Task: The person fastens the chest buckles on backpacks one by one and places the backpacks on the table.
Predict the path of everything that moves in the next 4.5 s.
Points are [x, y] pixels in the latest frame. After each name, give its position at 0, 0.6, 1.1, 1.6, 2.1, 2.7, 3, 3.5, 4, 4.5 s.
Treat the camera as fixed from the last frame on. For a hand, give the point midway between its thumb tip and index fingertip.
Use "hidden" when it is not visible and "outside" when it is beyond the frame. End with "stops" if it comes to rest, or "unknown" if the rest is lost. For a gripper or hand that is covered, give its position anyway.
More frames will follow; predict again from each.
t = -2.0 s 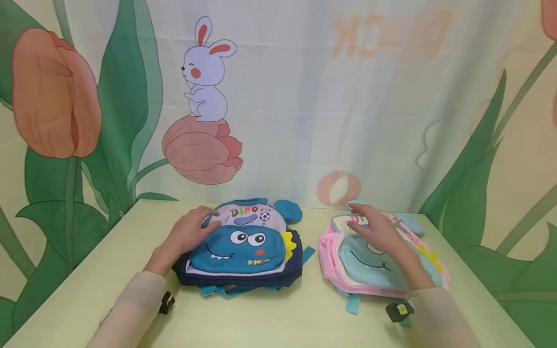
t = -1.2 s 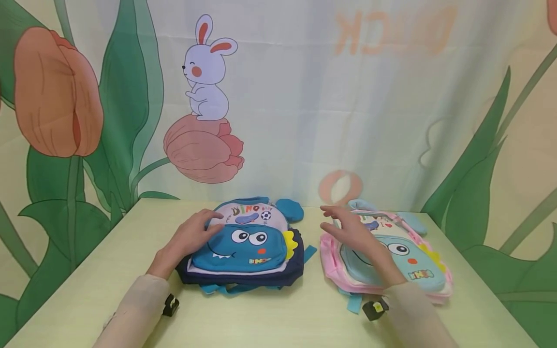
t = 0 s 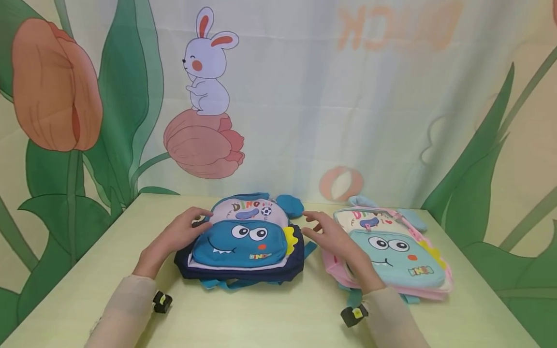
navy blue dinosaur backpack: [242, 241] [242, 241] [242, 241] [241, 241] [242, 239] [246, 238] [253, 237] [256, 235] [257, 230] [254, 226]
left hand: [217, 215] [218, 222] [219, 226] [220, 226] [220, 226] [227, 227] [237, 229] [240, 230] [247, 226] [254, 202]
right hand: [300, 218] [294, 225] [291, 229] [290, 229] [290, 225] [296, 212] [300, 203] [292, 199] [280, 184] [268, 171]

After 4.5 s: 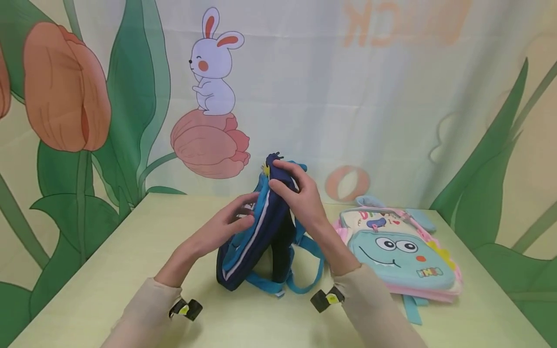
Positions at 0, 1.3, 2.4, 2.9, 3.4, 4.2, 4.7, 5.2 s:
navy blue dinosaur backpack: [259, 226] [228, 210] [227, 213] [241, 224] [265, 242] [271, 240] [262, 245] [261, 244]
left hand: [259, 202] [209, 168] [197, 166] [206, 176] [226, 236] [255, 251] [248, 253] [245, 248]
right hand: [274, 171] [278, 203] [276, 218] [286, 208] [287, 221] [289, 236] [294, 228] [300, 221]

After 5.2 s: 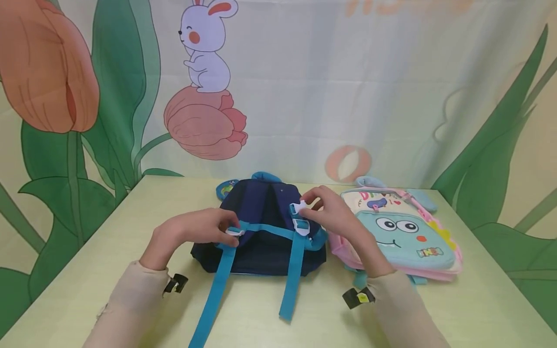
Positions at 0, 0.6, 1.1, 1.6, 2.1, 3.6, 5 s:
navy blue dinosaur backpack: [259, 228] [261, 229] [264, 229] [269, 234] [269, 235] [260, 220] [258, 219]
left hand: [243, 232] [275, 240] [262, 229] [253, 218] [256, 216] [248, 217] [254, 221]
right hand: [299, 204] [292, 216] [307, 201] [331, 180] [312, 193] [281, 212] [273, 214]

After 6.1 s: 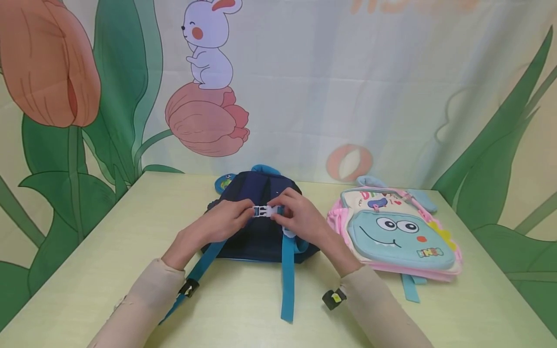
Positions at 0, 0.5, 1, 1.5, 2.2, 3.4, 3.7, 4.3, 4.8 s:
left hand: [256, 212] [258, 213] [259, 213] [256, 209] [247, 214] [256, 217] [263, 222] [276, 217] [304, 216]
right hand: [271, 209] [270, 208] [268, 210] [273, 203] [273, 216] [292, 206] [308, 204] [341, 203] [367, 204]

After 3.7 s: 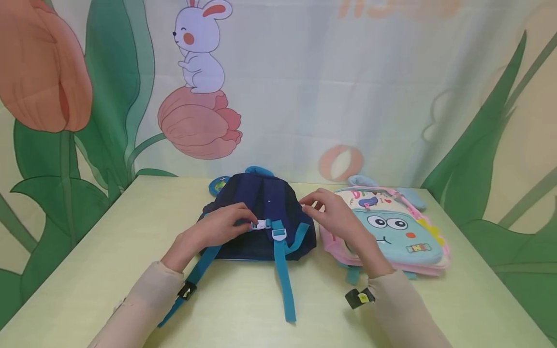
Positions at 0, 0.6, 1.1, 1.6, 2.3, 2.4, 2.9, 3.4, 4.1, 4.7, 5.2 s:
pink and light blue dinosaur backpack: [384, 229] [384, 229] [384, 229] [384, 229] [384, 229] [384, 229] [384, 229] [384, 228] [388, 221] [395, 212] [406, 203]
left hand: [256, 222] [268, 218] [296, 216] [322, 215] [342, 221] [343, 223] [343, 235] [343, 235] [336, 233] [337, 231] [344, 231]
right hand: [300, 204] [332, 202] [357, 203] [385, 200] [404, 209] [408, 210] [419, 216] [417, 221] [425, 205] [431, 186] [441, 176]

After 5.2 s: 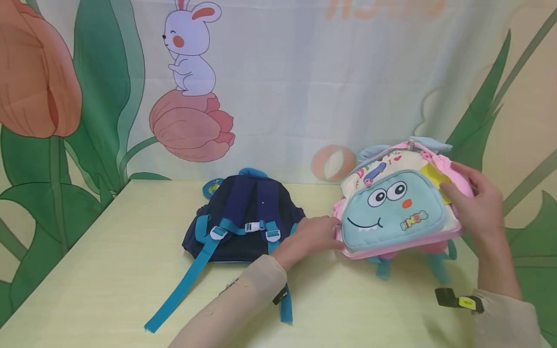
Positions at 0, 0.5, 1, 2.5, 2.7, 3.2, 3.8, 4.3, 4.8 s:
pink and light blue dinosaur backpack: [397, 201] [409, 188] [399, 185] [386, 224] stops
left hand: [338, 231] [351, 222] [369, 202] [356, 225] [383, 222] [375, 240] [372, 209] [374, 228] [371, 226]
right hand: [431, 173] [442, 166] [415, 171] [399, 211] [395, 218] [387, 227] [385, 218] [378, 228] [377, 226]

